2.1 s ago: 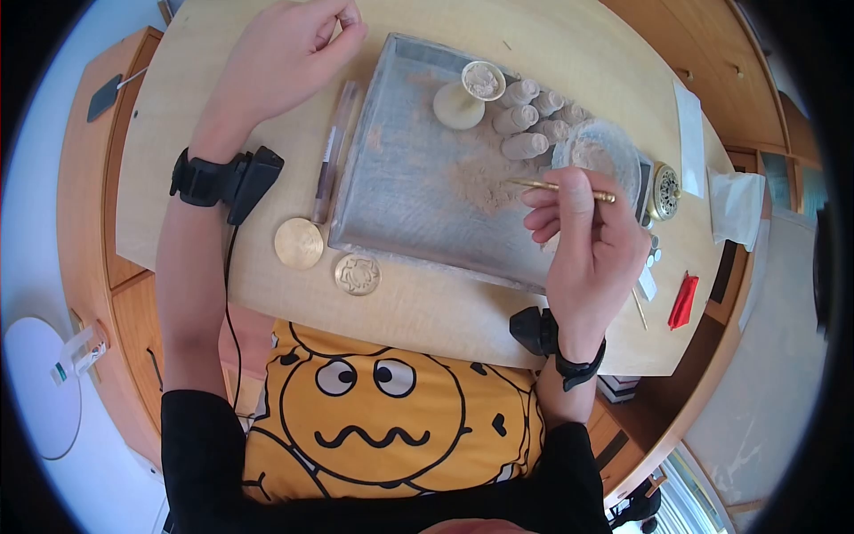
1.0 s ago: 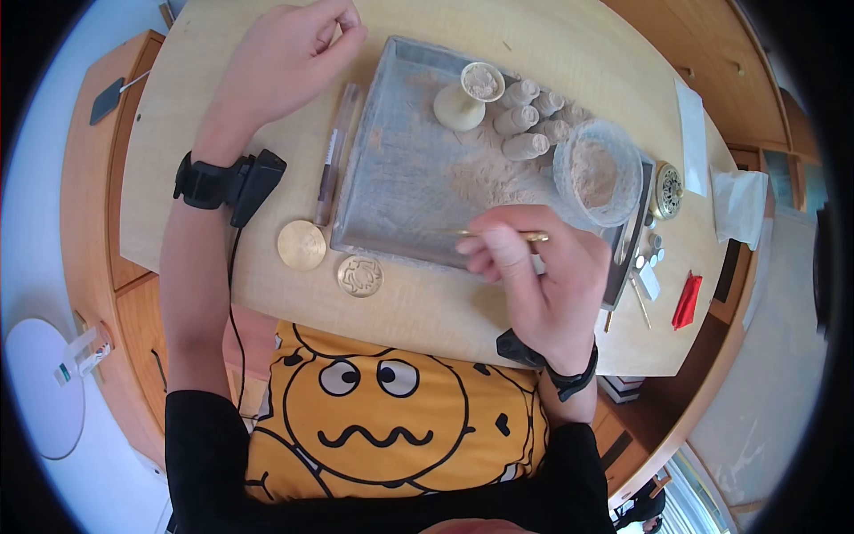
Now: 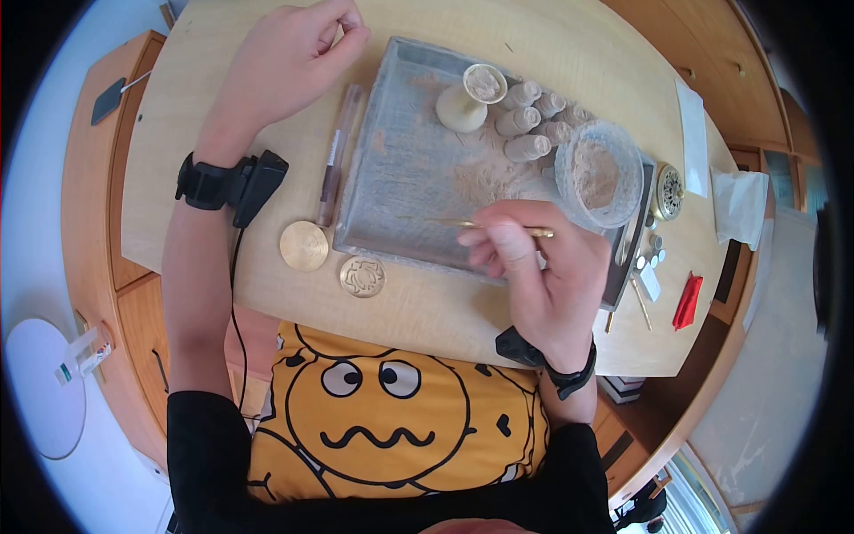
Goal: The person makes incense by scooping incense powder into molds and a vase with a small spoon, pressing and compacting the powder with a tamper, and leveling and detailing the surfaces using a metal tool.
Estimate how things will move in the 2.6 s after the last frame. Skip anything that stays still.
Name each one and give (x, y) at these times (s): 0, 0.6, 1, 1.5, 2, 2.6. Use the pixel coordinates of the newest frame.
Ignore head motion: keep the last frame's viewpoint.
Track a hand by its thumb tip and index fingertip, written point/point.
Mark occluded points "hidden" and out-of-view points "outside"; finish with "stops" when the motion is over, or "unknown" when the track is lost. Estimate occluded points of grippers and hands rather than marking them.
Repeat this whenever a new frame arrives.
gold-handled incense brush: (478, 226) (509, 205) (512, 202) (498, 227) (471, 247) (503, 231)
right hand: (504, 214)/(492, 213) (524, 197)/(512, 202) (531, 191)/(518, 196) (504, 223)/(503, 226) (496, 235)/(493, 236) (506, 227)/(508, 227)

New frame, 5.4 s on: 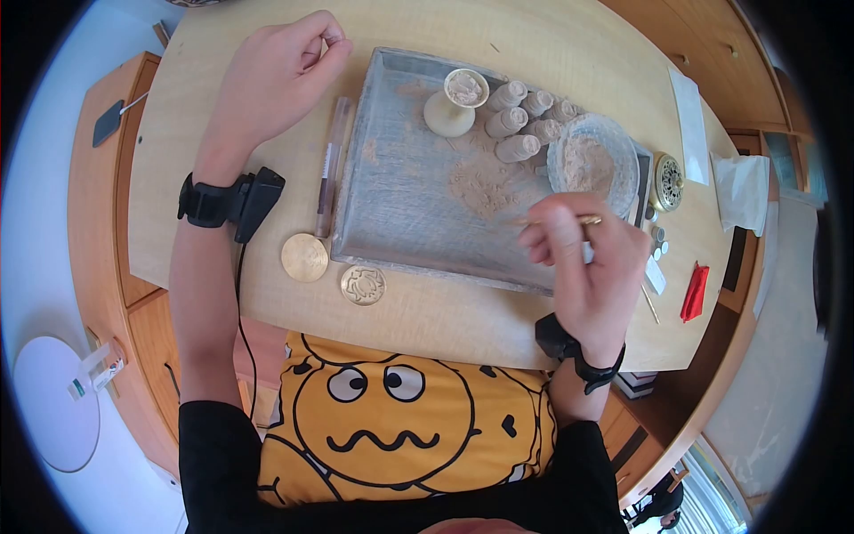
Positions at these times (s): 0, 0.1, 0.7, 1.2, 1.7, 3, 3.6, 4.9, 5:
gold-handled incense brush: (536, 222) (551, 206) (525, 230) (527, 226) (554, 201) (456, 240) (444, 250) (414, 267) (420, 260)
right hand: (538, 209)/(538, 217) (560, 198)/(556, 208) (549, 210)/(545, 218) (541, 209)/(534, 218) (564, 195)/(552, 204) (473, 244)/(481, 233) (478, 258)/(488, 251) (447, 280)/(455, 276) (453, 268)/(461, 266)

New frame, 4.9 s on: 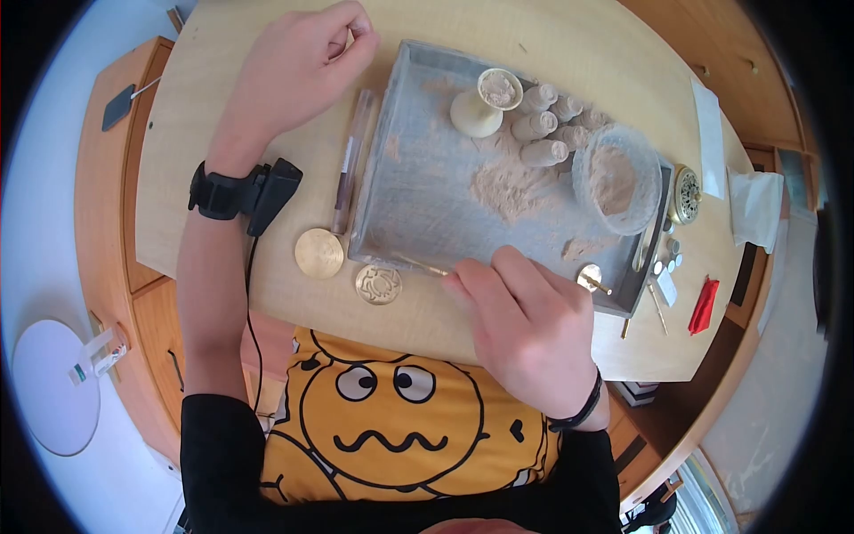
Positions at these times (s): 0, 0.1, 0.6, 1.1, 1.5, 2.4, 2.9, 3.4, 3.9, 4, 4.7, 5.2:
gold-handled incense brush: (435, 270) (441, 263) (449, 258) (476, 245) (473, 245) (532, 230) (499, 221) (511, 214) (478, 200) (501, 193) (419, 159) (410, 156)
right hand: (467, 284)/(477, 282) (475, 273)/(483, 272) (482, 273)/(494, 271) (506, 251)/(516, 251) (511, 250)/(519, 254) (550, 236)/(562, 238) (522, 230)/(534, 231) (530, 225)/(537, 232) (503, 210)/(513, 213) (511, 201)/(529, 213) (447, 172)/(464, 173) (460, 179)/(470, 180)

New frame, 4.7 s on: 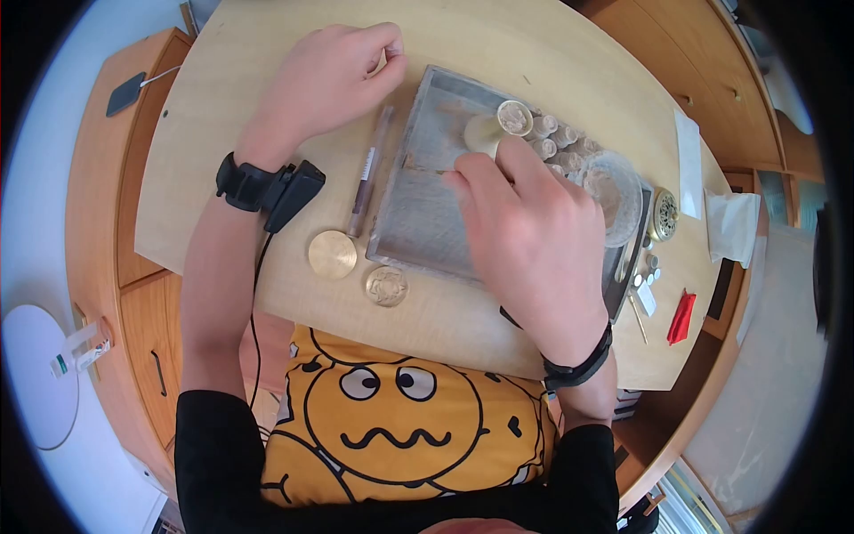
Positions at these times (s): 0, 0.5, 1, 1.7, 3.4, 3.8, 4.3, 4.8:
gold-handled incense brush: (444, 172) (439, 169) (447, 166) (446, 172) (442, 201) (476, 204) (461, 220) (449, 224)
right hand: (467, 186)/(483, 187) (480, 191)/(490, 193) (471, 183)/(483, 184) (464, 192)/(476, 193) (483, 227)/(478, 222) (502, 226)/(507, 225) (485, 233)/(490, 235) (484, 231)/(484, 232)

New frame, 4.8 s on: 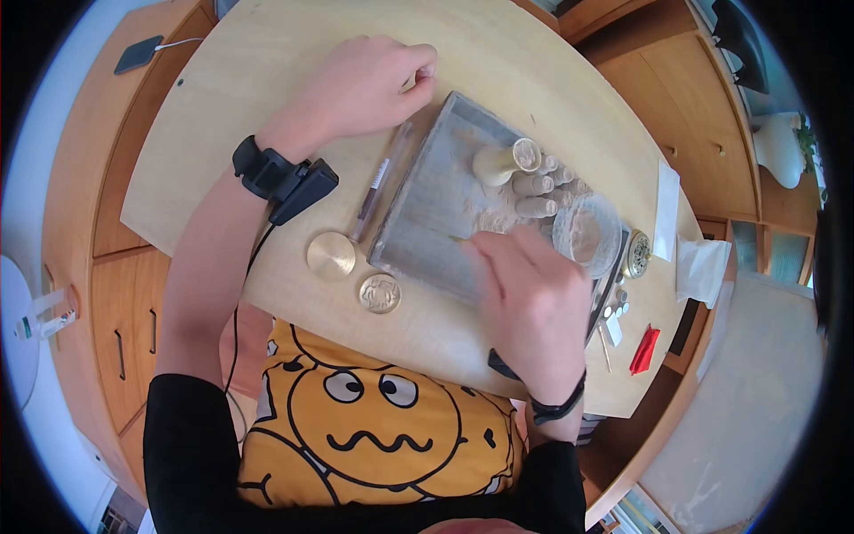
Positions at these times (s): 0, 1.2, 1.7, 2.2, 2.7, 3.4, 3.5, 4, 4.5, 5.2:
gold-handled incense brush: (459, 240) (523, 240) (524, 238) (504, 235) (502, 236) (520, 231) (525, 229) (486, 217) (468, 203) (461, 213)
right hand: (490, 251)/(490, 251) (538, 255)/(542, 256) (544, 251)/(545, 253) (536, 249)/(537, 253) (525, 247)/(528, 252) (535, 242)/(536, 249) (544, 241)/(546, 245) (506, 230)/(514, 239) (490, 220)/(498, 227) (484, 234)/(489, 235)

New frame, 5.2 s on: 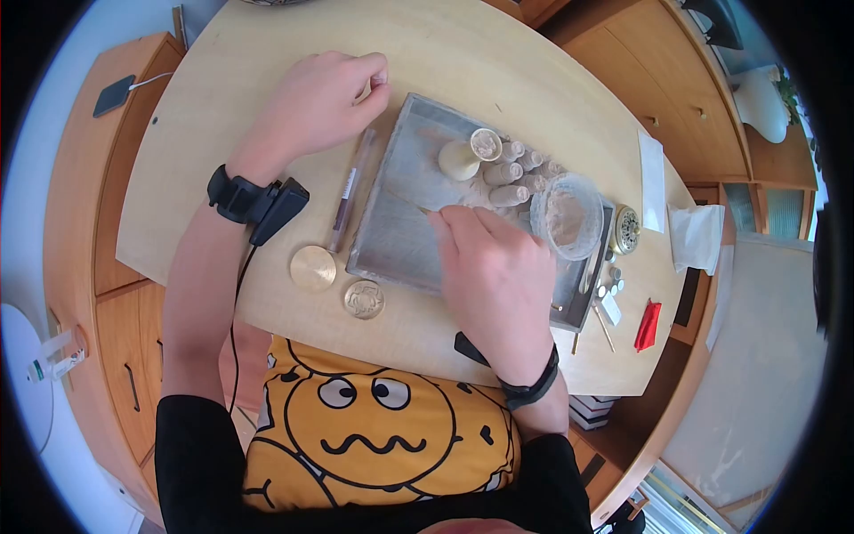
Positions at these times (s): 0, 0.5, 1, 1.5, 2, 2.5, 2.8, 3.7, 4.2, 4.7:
gold-handled incense brush: (424, 211) (493, 230) (494, 228) (458, 205) (433, 203) (446, 215) (496, 227) (431, 224) (449, 243) (454, 235)
right hand: (450, 229)/(455, 229) (510, 244)/(513, 246) (512, 240)/(516, 245) (484, 225)/(484, 229) (466, 228)/(469, 231) (479, 238)/(477, 238) (517, 244)/(516, 251) (461, 248)/(464, 247) (480, 262)/(483, 265) (486, 254)/(490, 258)

